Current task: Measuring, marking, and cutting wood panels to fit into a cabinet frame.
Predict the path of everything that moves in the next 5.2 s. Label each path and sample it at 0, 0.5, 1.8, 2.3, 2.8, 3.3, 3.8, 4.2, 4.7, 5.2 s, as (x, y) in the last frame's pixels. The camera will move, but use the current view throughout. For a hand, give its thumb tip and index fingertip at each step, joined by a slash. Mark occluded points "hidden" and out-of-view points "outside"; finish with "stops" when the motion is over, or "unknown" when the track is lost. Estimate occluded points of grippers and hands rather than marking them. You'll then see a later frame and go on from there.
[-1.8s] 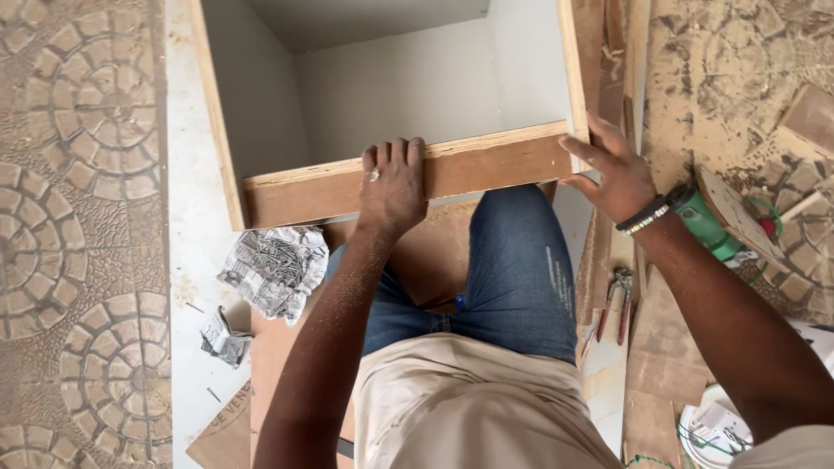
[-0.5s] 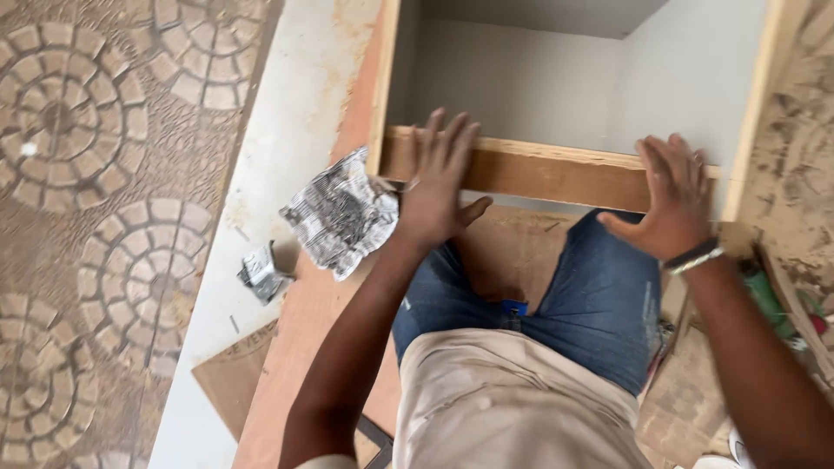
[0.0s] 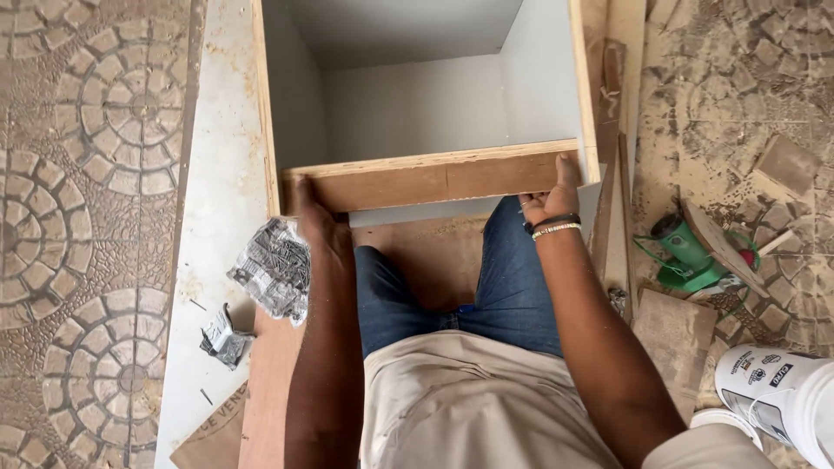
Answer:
brown plywood cabinet rail: (433, 181) (419, 180) (431, 179) (426, 172) (435, 189) (417, 196) (414, 190) (415, 193) (411, 182) (427, 198)
left hand: (297, 178)/(311, 176) (288, 170)/(302, 183) (283, 203)/(300, 195) (276, 201)/(297, 195) (285, 196)/(294, 195) (278, 188)/(291, 190) (272, 184)/(281, 186) (272, 193)/(281, 198) (273, 210)/(284, 223) (338, 207)/(335, 170)
right hand: (563, 155)/(551, 158) (549, 143)/(541, 151) (248, 160)/(277, 180) (248, 156)/(276, 175) (341, 172)/(364, 204) (539, 164)/(531, 173) (541, 156)/(536, 160) (537, 160)/(531, 164) (527, 169)/(515, 175) (407, 189)/(418, 226)

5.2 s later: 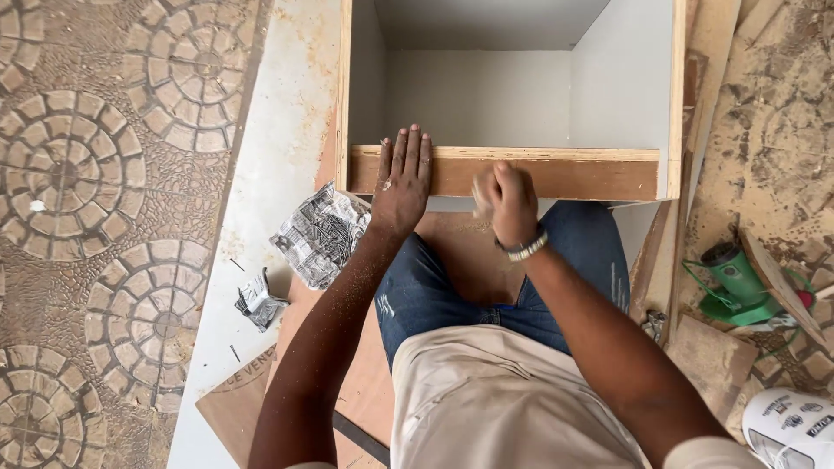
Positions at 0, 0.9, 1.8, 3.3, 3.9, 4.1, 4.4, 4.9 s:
brown plywood strip: hidden hidden (688, 227) (657, 236) (654, 255) (653, 257) (641, 277) (672, 310)
brown plywood cabinet rail: (503, 176) (523, 157) (513, 149) (513, 140) (509, 136) (512, 133) (513, 133) (516, 125)
left hand: (418, 172)/(423, 133) (451, 152)/(417, 80) (425, 92)/(408, 82) (486, 165)/(505, 98) (489, 156)/(505, 93) (488, 154)/(502, 92) (494, 155)/(507, 94) (487, 148)/(515, 86)
right hand: (502, 163)/(503, 203) (567, 178)/(560, 199) (591, 151)/(580, 148) (615, 296)/(622, 299) (605, 323)/(628, 314) (606, 309)/(624, 303) (625, 313)/(630, 318) (674, 441)/(657, 432)

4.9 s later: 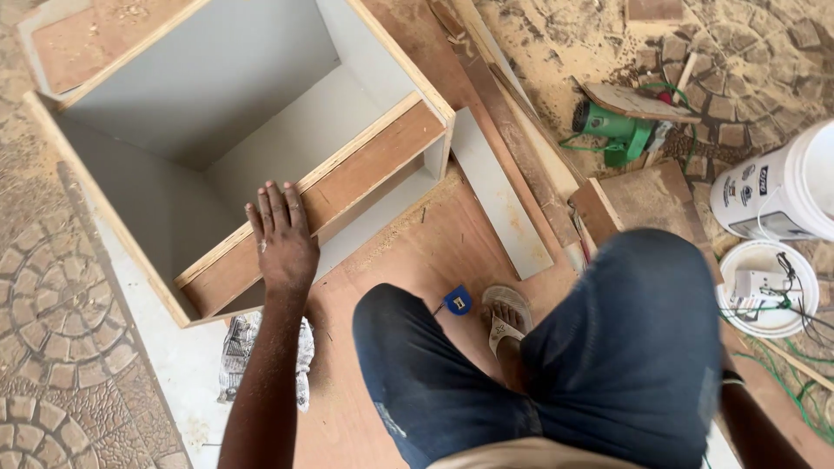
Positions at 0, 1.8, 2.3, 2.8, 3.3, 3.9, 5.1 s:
white laminated panel strip: (500, 195) (500, 195) (459, 169) (460, 179) (457, 193) (454, 211) (446, 199)
brown plywood strip: (599, 221) (556, 246) (485, 196) (499, 175) (499, 175) (499, 175) (502, 191)
brown plywood strip: hidden (693, 325) (693, 325) (693, 325) (695, 309) (470, 180) (490, 162)
left hand: (314, 234)/(287, 183) (512, 222)/(508, 212) (500, 236)/(446, 221) (488, 250)/(450, 227) (485, 251)/(452, 229) (511, 210)/(509, 205) (469, 222)/(432, 206)
right hand: (688, 327)/(673, 329) (598, 274)/(603, 284) (508, 215)/(512, 218) (670, 290)/(697, 273) (677, 340)/(704, 298) (496, 173)/(498, 154) (534, 223)/(535, 221)

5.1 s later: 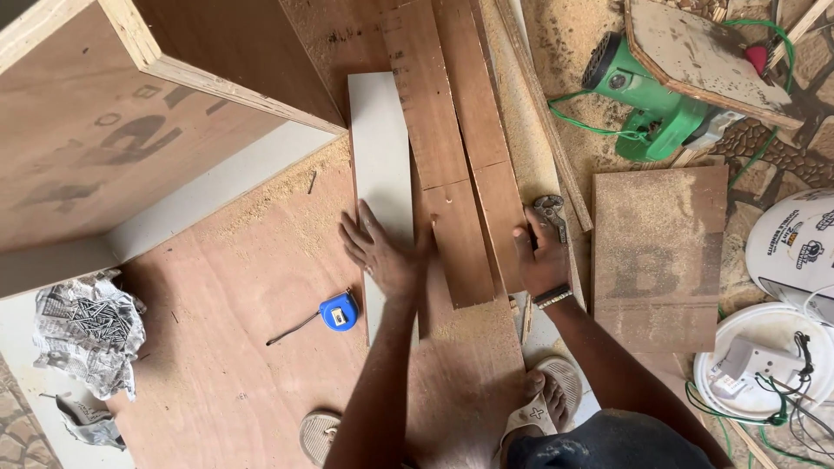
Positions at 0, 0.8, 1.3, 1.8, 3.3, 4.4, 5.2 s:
white laminated panel strip: (384, 202) (391, 226) (411, 186) (417, 178) (428, 192) (416, 163) (411, 169)
brown plywood strip: (490, 163) (482, 162) (475, 165) (471, 179) (493, 179) (491, 146) (500, 167)
left hand: (424, 220)/(370, 196) (439, 267)/(374, 244) (457, 214)/(391, 195) (452, 175)/(390, 155) (455, 174)/(403, 160) (453, 155)/(391, 133) (444, 151)/(391, 120)
right hand: (519, 227)/(524, 215) (504, 226)/(516, 204) (498, 224)/(510, 204) (485, 236)/(494, 216) (475, 251)/(480, 228) (478, 293)/(487, 278) (482, 292)/(487, 281)

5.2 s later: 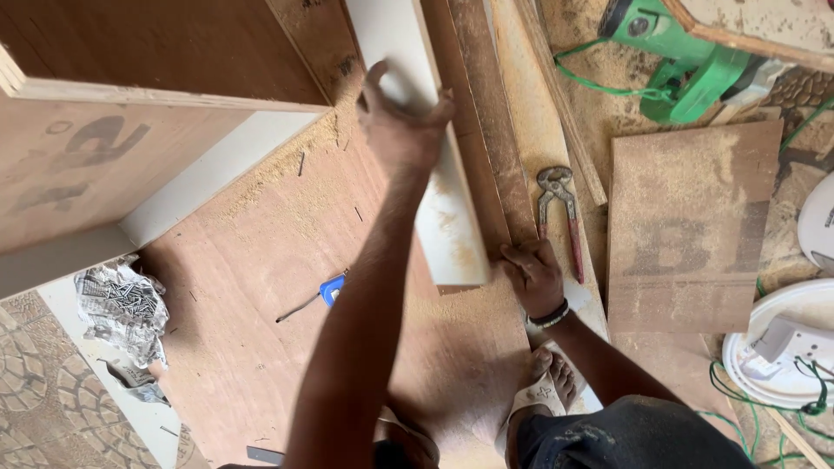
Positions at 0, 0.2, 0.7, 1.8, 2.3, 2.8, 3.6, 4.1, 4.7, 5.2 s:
white laminated panel strip: (420, 124) (383, 169) (328, 180) (312, 184) (312, 184) (312, 184) (312, 184) (312, 189) (368, 154) (406, 120)
blue tape measure: (332, 290) (332, 290) (332, 290) (633, 215) (634, 176) (630, 180) (616, 237) (677, 369) (645, 355) (615, 342)
left hand: (449, 103)/(383, 71) (417, 166)/(363, 118) (353, 232)/(331, 173) (501, 233)/(499, 228) (547, 141)/(532, 94) (548, 149)/(533, 100) (543, 148)/(533, 96) (351, 193)/(290, 150) (398, 192)/(329, 152) (438, 101)/(364, 116)
right hand: (501, 261)/(506, 250) (508, 260)/(511, 246) (419, 349)/(402, 326) (608, 223)/(608, 220) (617, 193)/(634, 192) (620, 195)/(637, 191) (603, 252)/(608, 259) (644, 344)/(673, 363) (565, 315)/(573, 294) (460, 269)/(465, 265)

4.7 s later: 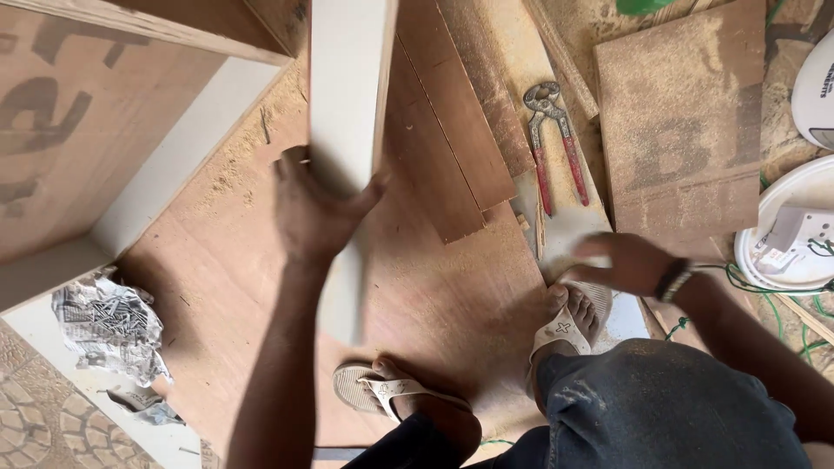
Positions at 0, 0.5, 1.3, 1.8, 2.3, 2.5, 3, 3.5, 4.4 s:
white laminated panel strip: (347, 143) (380, 100) (378, 109) (389, 110) (403, 139) (407, 144) (409, 146) (419, 142) (392, 90)
blue tape measure: (663, 305) (632, 297) stops
left hand: (385, 180)/(304, 149) (412, 75)/(335, 104) (407, 67)/(331, 92) (408, 64)/(320, 86) (406, 61)/(314, 79) (407, 63)/(313, 80) (409, 63)/(313, 73) (415, 63)/(324, 82) (413, 54)/(315, 64)
right hand: (577, 278)/(581, 254) (463, 249)/(467, 243) (476, 252)/(484, 237) (478, 236)/(486, 214) (476, 232)/(478, 214) (477, 231)/(478, 215) (474, 232)/(477, 216) (475, 229)/(476, 218) (474, 224)/(475, 212)

